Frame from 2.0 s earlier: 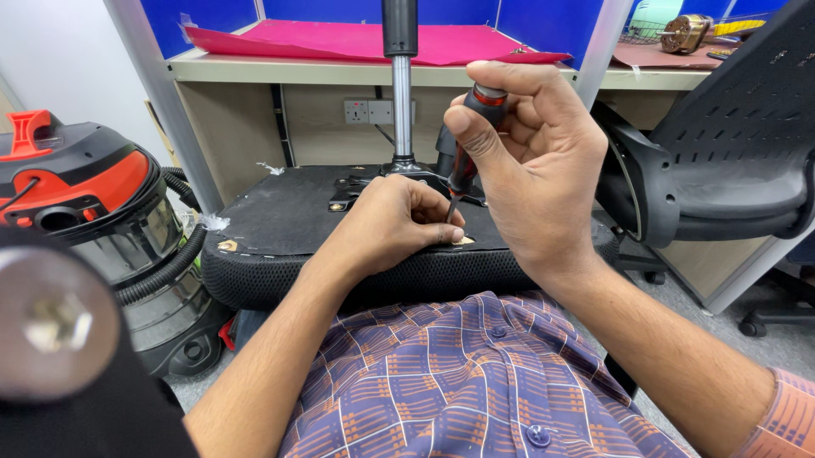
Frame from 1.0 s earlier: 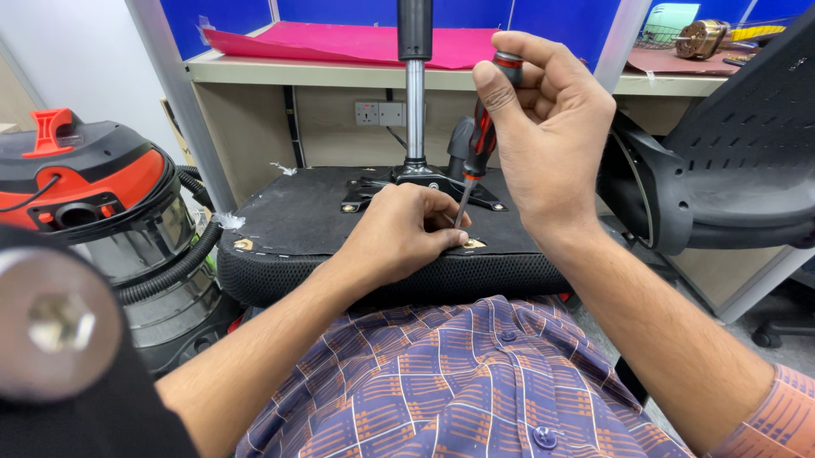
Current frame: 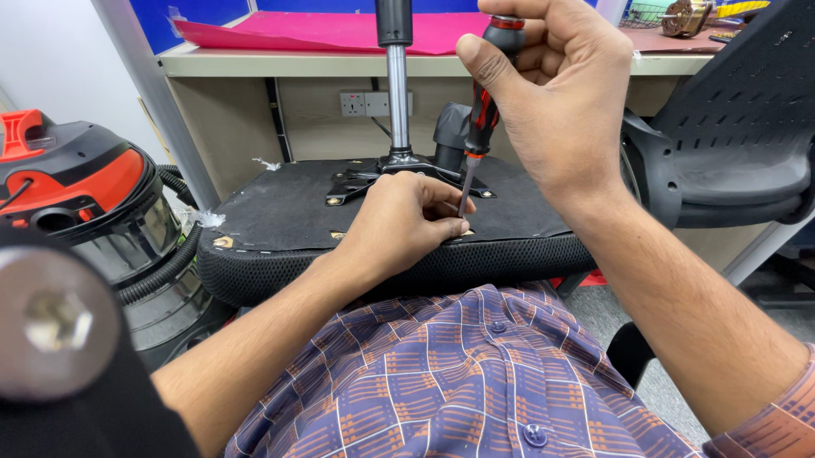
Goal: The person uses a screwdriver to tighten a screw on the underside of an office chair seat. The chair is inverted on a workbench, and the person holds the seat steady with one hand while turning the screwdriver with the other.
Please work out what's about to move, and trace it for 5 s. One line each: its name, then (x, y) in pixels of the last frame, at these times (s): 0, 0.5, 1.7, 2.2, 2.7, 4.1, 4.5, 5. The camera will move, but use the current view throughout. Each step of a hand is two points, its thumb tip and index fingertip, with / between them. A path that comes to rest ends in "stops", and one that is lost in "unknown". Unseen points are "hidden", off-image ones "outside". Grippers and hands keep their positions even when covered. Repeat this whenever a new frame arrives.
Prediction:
red and black screwdriver: (481, 123) (476, 120) (489, 120) (491, 122) (497, 124) (475, 112) (468, 110) (456, 112)
black office chair seat with gas lift: (397, 220) (397, 217) (401, 217) (397, 219) (397, 218) (369, 223) (363, 225) (358, 225)
left hand: (461, 229)/(465, 209) (463, 227)/(465, 212) (465, 223)/(464, 212) (464, 224)/(463, 215) (463, 224)/(465, 215) (445, 214)/(440, 202) (437, 220)/(430, 206) (428, 227)/(423, 212)
right hand: (462, 47)/(484, 12) (468, 35)/(475, 2) (491, 34)/(504, 21) (490, 34)/(517, 27) (491, 27)/(520, 28) (486, 23)/outside (476, 29)/(483, 8) (444, 29)/outside

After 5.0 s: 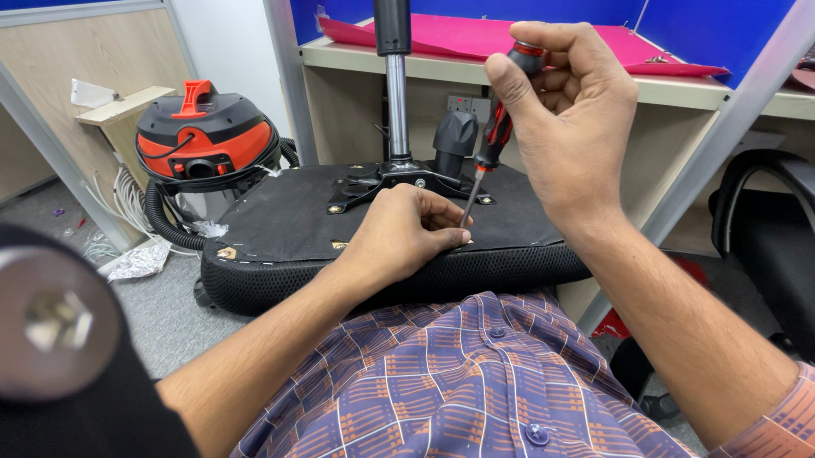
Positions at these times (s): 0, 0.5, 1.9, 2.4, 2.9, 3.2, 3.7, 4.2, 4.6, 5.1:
red and black screwdriver: (495, 134) (482, 133) (477, 140) (479, 140) (480, 134) (473, 140) (471, 134) (462, 136) (472, 136) (491, 142)
black office chair seat with gas lift: (400, 226) (393, 227) (385, 230) (383, 230) (382, 229) (381, 230) (379, 229) (382, 228) (388, 229) (401, 229)
left hand: (464, 238)/(464, 224) (454, 236)/(452, 224) (442, 240)/(445, 229) (442, 239)/(446, 228) (443, 235)/(444, 225) (442, 237)/(443, 227) (441, 237)/(440, 227) (442, 239)/(441, 228) (448, 239)/(448, 229) (463, 241)/(464, 230)
right hand: (489, 58)/(506, 30) (499, 59)/(507, 41) (468, 60)/(492, 43) (472, 59)/(489, 48) (497, 57)/(507, 42) (461, 58)/(489, 37) (495, 58)/(490, 47) (472, 71)/(486, 53) (484, 67)/(499, 47) (489, 60)/(511, 53)

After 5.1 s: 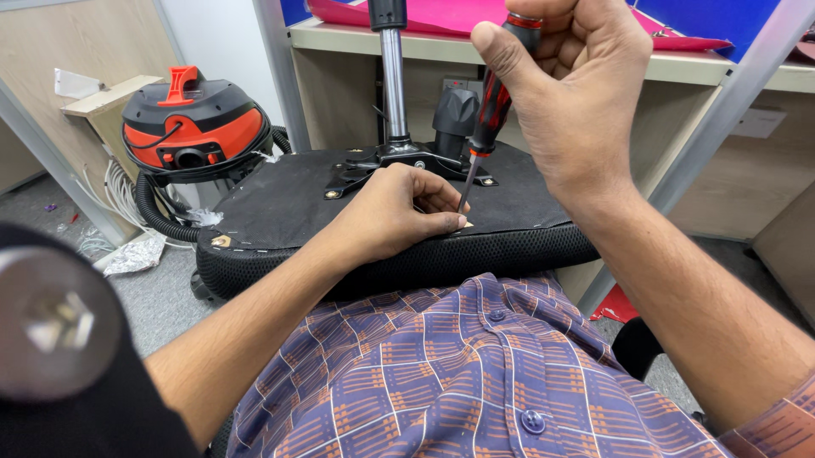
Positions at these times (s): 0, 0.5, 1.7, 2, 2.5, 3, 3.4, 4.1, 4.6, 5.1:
red and black screwdriver: (490, 117) (521, 122) (526, 130) (527, 125) (530, 122) (534, 123) (525, 127) (529, 125) stops
black office chair seat with gas lift: (397, 212) (422, 213) (440, 212) stops
left hand: (461, 224)/(463, 213) (483, 231)/(489, 217) (501, 233)/(506, 223) stops
right hand: (487, 25)/(511, 18) (519, 15)/(541, 0) (509, 57)/(542, 24) (541, 54)/(549, 20) (529, 43)/(547, 14) (549, 49)/(559, 12) (506, 57)/(538, 22) (541, 49)/(554, 24) (565, 41)/(586, 20) (551, 35)/(561, 11)

